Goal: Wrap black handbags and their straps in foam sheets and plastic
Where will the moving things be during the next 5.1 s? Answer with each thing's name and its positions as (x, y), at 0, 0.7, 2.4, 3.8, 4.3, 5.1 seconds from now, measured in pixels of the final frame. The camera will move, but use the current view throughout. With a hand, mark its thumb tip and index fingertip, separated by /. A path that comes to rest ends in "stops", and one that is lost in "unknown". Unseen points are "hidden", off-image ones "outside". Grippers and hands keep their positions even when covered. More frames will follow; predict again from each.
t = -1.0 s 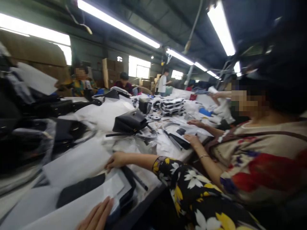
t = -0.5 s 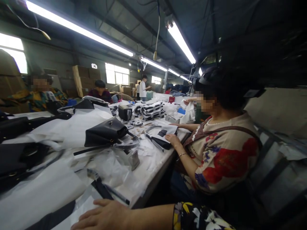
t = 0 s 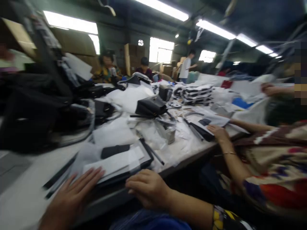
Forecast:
black handbag wrapped in white foam: (113, 163) (105, 154) (106, 150) (79, 155) (93, 148) (120, 161)
long clear plastic band: hidden hidden hidden (123, 174) (124, 184) (123, 205)
left hand: (93, 193)/(102, 177) (87, 188)/(82, 169) (91, 181)/(78, 169) (72, 181)/(49, 177) (84, 179)/(65, 169) (108, 190)/(122, 176)
right hand: (126, 194)/(122, 186) (96, 219)/(91, 207) (121, 179)/(116, 174) (119, 167)/(122, 148) (111, 169)/(105, 156) (115, 143)/(116, 145)

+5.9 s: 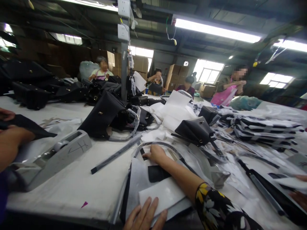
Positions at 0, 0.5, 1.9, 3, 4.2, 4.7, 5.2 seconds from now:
black handbag wrapped in white foam: hidden hidden (166, 188) (168, 191) (169, 194) stops
long clear plastic band: hidden hidden hidden outside (155, 219) outside outside
right hand: (143, 154)/(148, 152) (146, 150)/(150, 154) (156, 197)/(147, 198) outside outside outside outside

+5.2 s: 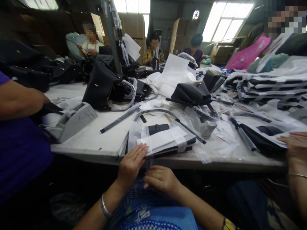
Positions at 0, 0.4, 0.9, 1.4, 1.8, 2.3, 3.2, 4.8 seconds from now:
black handbag wrapped in white foam: (158, 139) (156, 139) (154, 138) (158, 138) (159, 139) (159, 140) (152, 140) hidden
long clear plastic band: (148, 166) (149, 147) (147, 145) (152, 160) (154, 176) (149, 184) (146, 146) hidden
right hand: (148, 186)/(144, 181) (146, 130)/(148, 130) (143, 133)/(140, 132) (158, 170)/(150, 170) (154, 177)/(149, 176) (153, 193)/(144, 190) (143, 144)/(141, 133) (224, 113)/(220, 116)

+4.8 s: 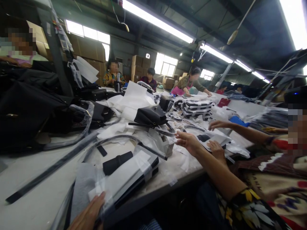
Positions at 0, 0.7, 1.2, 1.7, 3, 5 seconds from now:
black handbag wrapped in white foam: hidden hidden (115, 179) (109, 183) (111, 182) hidden
long clear plastic band: hidden hidden (100, 188) (104, 197) (103, 189) hidden
right hand: (175, 133)/(174, 136) (177, 155)/(177, 157) (137, 178)/(137, 180) (104, 187)/(106, 184) (100, 186)/(95, 170) (169, 110)/(170, 111)

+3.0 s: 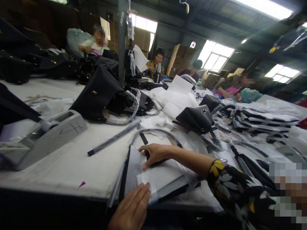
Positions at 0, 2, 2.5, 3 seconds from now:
black handbag wrapped in white foam: (156, 176) hidden hidden (182, 171)
coiled strap wrapped in plastic: hidden (223, 118) (218, 114) (225, 134)
right hand: (145, 174)/(138, 154) (220, 116)/(221, 117) (215, 116)/(216, 116) (222, 154)/(223, 144)

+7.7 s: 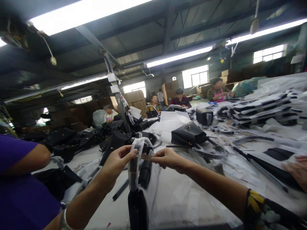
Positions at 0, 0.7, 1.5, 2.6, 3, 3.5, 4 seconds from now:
black handbag wrapped in white foam: (141, 198) (135, 208) (138, 203) (137, 203) (139, 203) stops
coiled strap wrapped in plastic: (144, 148) (142, 147) (146, 148) (147, 147) (149, 148) (152, 149) (152, 149)
left hand: (140, 149)/(139, 147) (143, 150)/(142, 146) (144, 152)/(134, 138) (144, 152)/(141, 147) (146, 155)/(142, 145) (144, 153)/(143, 147) (140, 157)/(142, 148)

